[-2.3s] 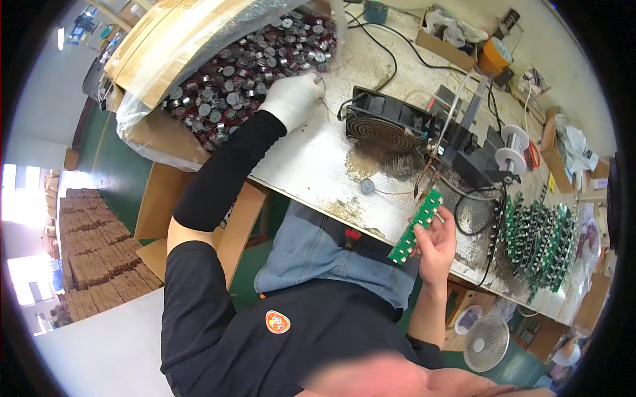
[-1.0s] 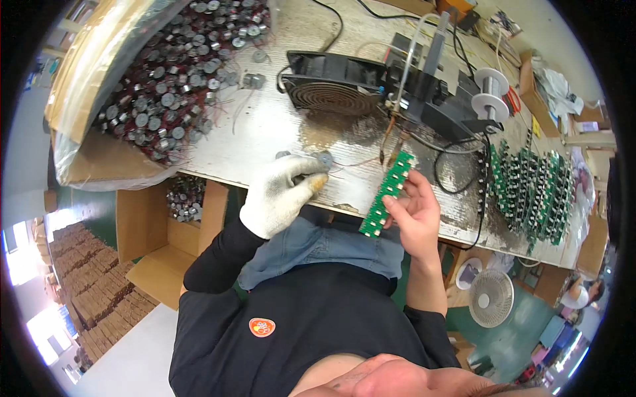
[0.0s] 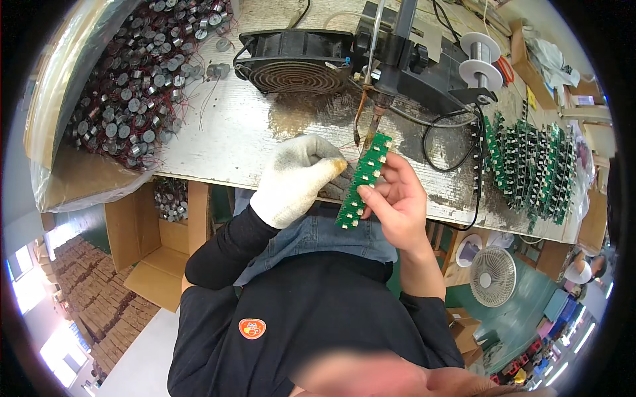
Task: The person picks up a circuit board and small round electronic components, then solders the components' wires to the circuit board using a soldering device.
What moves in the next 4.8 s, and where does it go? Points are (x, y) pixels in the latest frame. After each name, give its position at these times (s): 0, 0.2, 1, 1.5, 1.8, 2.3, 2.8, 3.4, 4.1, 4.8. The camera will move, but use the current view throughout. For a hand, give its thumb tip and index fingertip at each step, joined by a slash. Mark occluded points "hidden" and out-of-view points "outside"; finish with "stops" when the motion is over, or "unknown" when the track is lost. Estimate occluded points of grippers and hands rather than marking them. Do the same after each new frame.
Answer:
green circuit board strip: (364, 181) (364, 182) (362, 186) (363, 185) (362, 185) (375, 171) (373, 171) (371, 170) stops
round metal component with wires: hidden hidden (300, 135) (297, 135) (295, 135) (289, 125) stops
round metal component with wires: (213, 71) (213, 71) (213, 71) (213, 71) (213, 71) (213, 71) (216, 102) (259, 124) (287, 141) hidden
left hand: (339, 162)/(339, 164) (337, 162)/(337, 162) (338, 159)/(338, 160) (341, 156)/(340, 156) (339, 156)/(339, 156) (220, 113)/(206, 99) (199, 100)/(194, 89) (254, 133)/(261, 124) (340, 164)/(340, 164) (346, 159)/(346, 165)
right hand: (365, 191)/(376, 153) (365, 192)/(376, 153) (363, 197)/(374, 161) (363, 196)/(374, 161) (360, 195)/(373, 160) (378, 176)/(389, 147) (376, 178)/(388, 147) (366, 190)/(387, 145) (362, 193)/(382, 146) (362, 194)/(383, 143)

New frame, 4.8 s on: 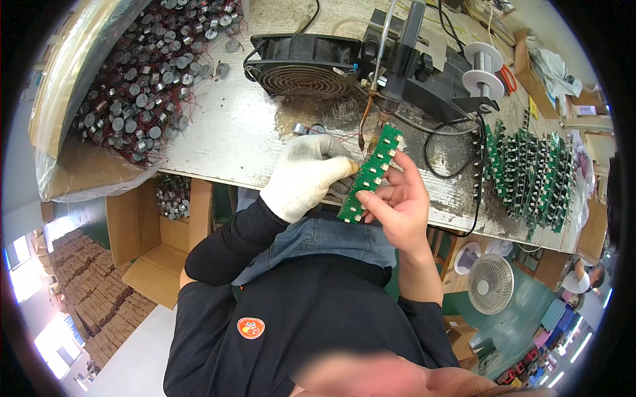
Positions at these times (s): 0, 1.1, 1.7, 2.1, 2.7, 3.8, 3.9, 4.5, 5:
green circuit board strip: (371, 174) (372, 176) (367, 178) (382, 166) (379, 165) stops
round metal component with wires: (222, 70) (222, 70) (222, 70) (222, 70) hidden (240, 133) (239, 133) (259, 137) (275, 140)
left hand: (350, 162)/(350, 168) (356, 165)/(354, 170) (354, 164)/(350, 170) (271, 119)/(259, 102) (222, 99)/(217, 90) (209, 101)/(212, 94) (202, 99)/(212, 93) (197, 98)/(212, 89) (319, 165)/(319, 155)
right hand: (364, 197)/(387, 148) (364, 200)/(387, 151) (361, 200)/(382, 153) (375, 184)/(398, 144) (374, 184)/(395, 144) (373, 186)/(394, 145) (373, 186)/(394, 145) (372, 188)/(392, 145) (368, 189)/(393, 142)

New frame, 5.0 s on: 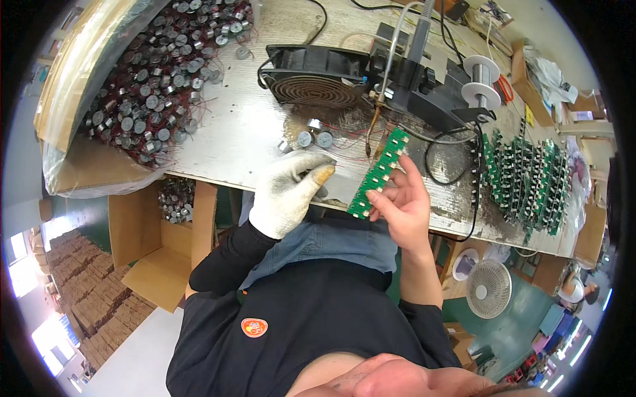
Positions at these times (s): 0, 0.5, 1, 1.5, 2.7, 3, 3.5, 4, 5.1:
green circuit board strip: (379, 174) (377, 173) (381, 170) (378, 173) (377, 173) (390, 168) (387, 165) stops
round metal component with wires: (284, 147) hidden hidden hidden hidden hidden (309, 154) stops
round metal component with wires: hidden hidden hidden hidden hidden hidden hidden (200, 64) (301, 178)
left hand: (327, 171)/(326, 162) (354, 170)/(351, 169) (354, 163)/(353, 164) (353, 167)/(353, 170) (357, 174)/(354, 175) (307, 152)/(301, 132) (208, 84)/(197, 86) (204, 83)/(199, 86) (300, 159)/(302, 142)
right hand: (372, 196)/(395, 151) (370, 198)/(395, 151) (374, 193)/(401, 146) (372, 195)/(397, 151) (370, 196)/(395, 151) (383, 186)/(406, 148) (381, 183)/(403, 146) (379, 187)/(403, 145) (375, 190)/(402, 145)

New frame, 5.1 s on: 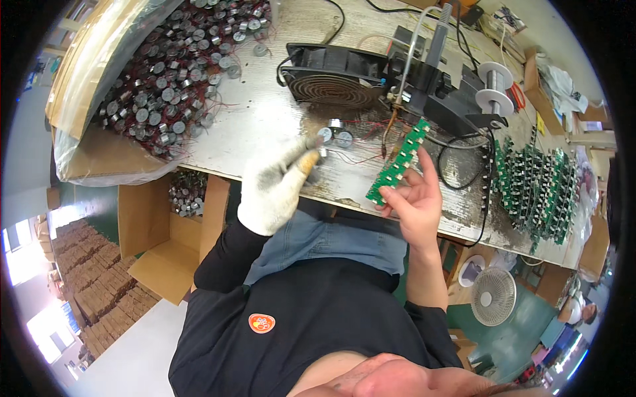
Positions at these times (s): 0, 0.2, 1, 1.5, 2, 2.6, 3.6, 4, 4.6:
round metal component with wires: (314, 176) (340, 194) hidden hidden hidden hidden hidden hidden hidden
left hand: (315, 157)/(317, 140) (341, 176)/(341, 161) (365, 173)/(364, 172) stops

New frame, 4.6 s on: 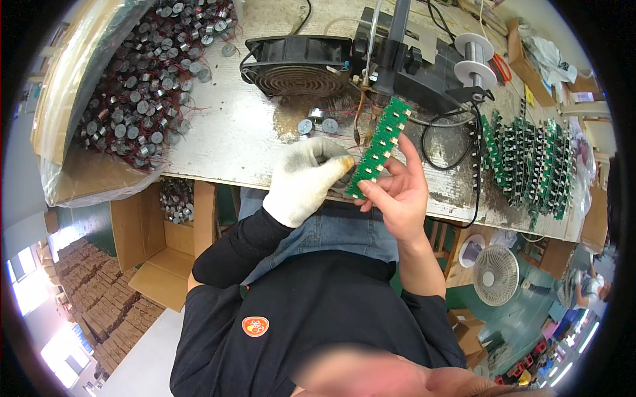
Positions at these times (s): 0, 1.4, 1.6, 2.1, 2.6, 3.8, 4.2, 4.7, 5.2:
green circuit board strip: (379, 148) (379, 140) (380, 141) (384, 140) (385, 137) (388, 136) (384, 138) stops
round metal component with wires: hidden (218, 109) (224, 125) (316, 179) hidden hidden hidden hidden hidden
left hand: (346, 160)/(346, 158) (217, 107)/(208, 107) (206, 119)/(199, 121) (313, 166)/(317, 158) (344, 166)/(344, 165) (346, 162)/(347, 164) stops

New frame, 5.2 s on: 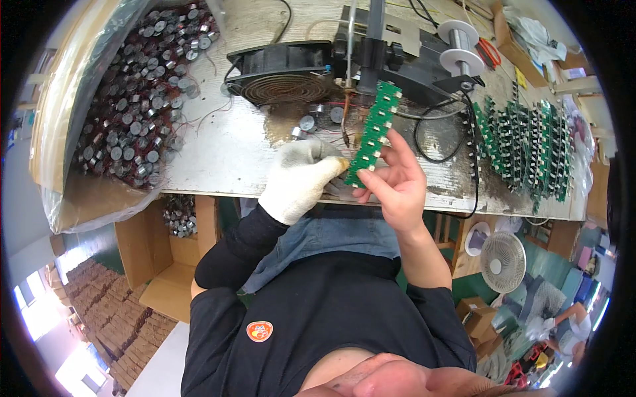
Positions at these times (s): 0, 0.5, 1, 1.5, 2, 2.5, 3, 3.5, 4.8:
green circuit board strip: (375, 135) (388, 131) (385, 130) stops
round metal component with wires: (226, 89) (226, 89) (226, 89) (222, 154) (213, 145) (200, 135) (228, 158) hidden hidden
left hand: (343, 161)/(343, 167) (243, 132)/(230, 118) (229, 100)/(227, 99) (216, 128)/(205, 125) (207, 129)/(185, 126) (215, 129)/(203, 135) (227, 134)/(227, 126) (313, 177)/(314, 164) (342, 181)/(342, 171)
right hand: (366, 176)/(386, 127) (379, 165)/(398, 127) stops

